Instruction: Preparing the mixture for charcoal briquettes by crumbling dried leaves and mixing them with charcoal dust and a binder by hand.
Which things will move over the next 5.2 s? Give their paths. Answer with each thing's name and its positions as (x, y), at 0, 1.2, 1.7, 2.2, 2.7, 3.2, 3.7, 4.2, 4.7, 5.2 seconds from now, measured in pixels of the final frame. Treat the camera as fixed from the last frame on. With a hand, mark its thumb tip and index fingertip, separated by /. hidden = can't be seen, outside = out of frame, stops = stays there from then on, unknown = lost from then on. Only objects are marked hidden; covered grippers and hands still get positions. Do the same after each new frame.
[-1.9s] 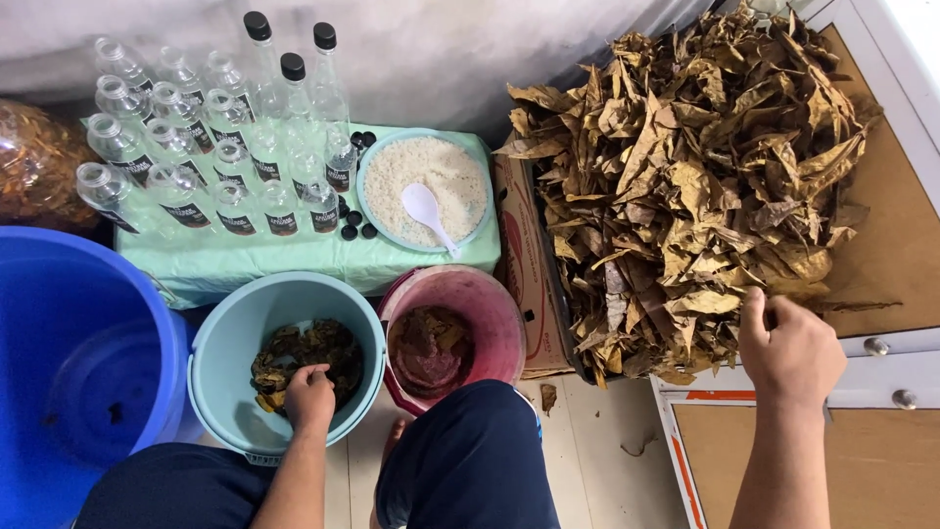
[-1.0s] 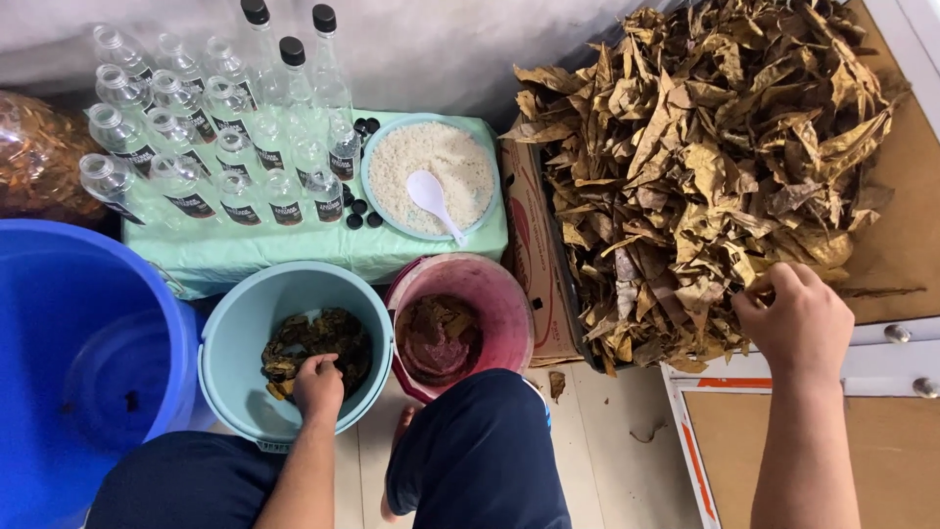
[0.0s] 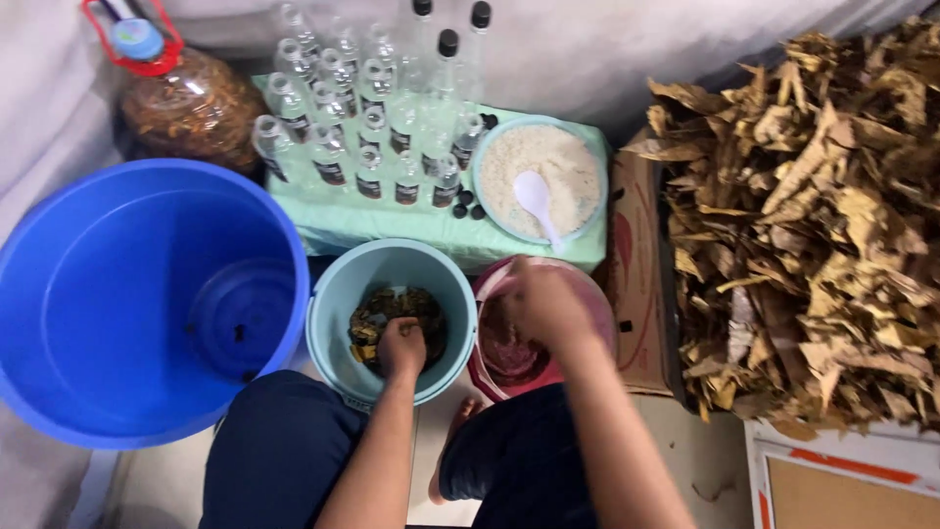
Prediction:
left hand: (412, 329)/(416, 323) (373, 298)/(392, 317) (368, 297)/(374, 309) (375, 291)/(354, 283) (382, 293)/(386, 300) (397, 300)/(399, 315) (385, 303)/(389, 323) (365, 316)/(377, 317) (374, 324)/(376, 324) (413, 312)/(419, 306)
right hand: (516, 295)/(515, 276) (396, 324)/(391, 303) (415, 304)/(399, 300) (404, 314)/(385, 308) (413, 302)/(401, 320) (413, 321)/(421, 283) (388, 309)/(378, 293) (387, 321)/(385, 320) (398, 324)/(399, 298) (690, 344)/(695, 328)

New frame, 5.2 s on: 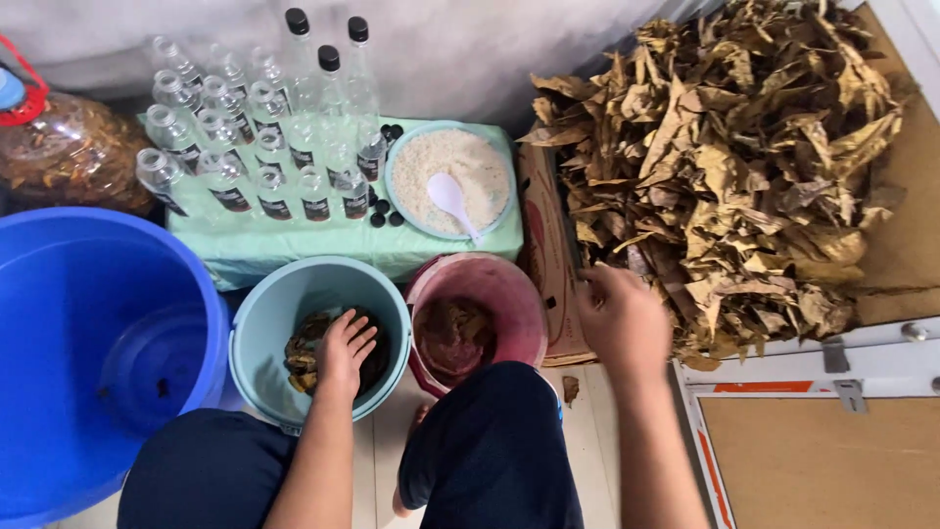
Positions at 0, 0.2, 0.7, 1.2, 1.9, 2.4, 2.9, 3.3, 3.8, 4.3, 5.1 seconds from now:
handful of dried brown leaves: hidden hidden (678, 291) (580, 305) (557, 287) (555, 284) (606, 276) (572, 294) (568, 303) (575, 308) (581, 328)
left hand: (347, 316)/(355, 312) (349, 319)/(356, 315) (378, 302)/(383, 296) (586, 256)/(575, 260) (541, 254)/(566, 259) (560, 288)/(564, 276) (615, 250)/(607, 256) (552, 283)/(563, 288) (568, 277)/(573, 289) (584, 264)/(576, 287) (585, 299)/(598, 308)
right hand: (583, 292)/(584, 277) (666, 312)/(674, 299) (684, 291)/(684, 283) (593, 308)/(596, 305) (634, 288)/(634, 278) (649, 275)/(653, 269) (602, 313)/(607, 310) (569, 336)/(578, 312) (611, 317)/(632, 273) (656, 279)/(655, 273) (593, 356)/(620, 315)

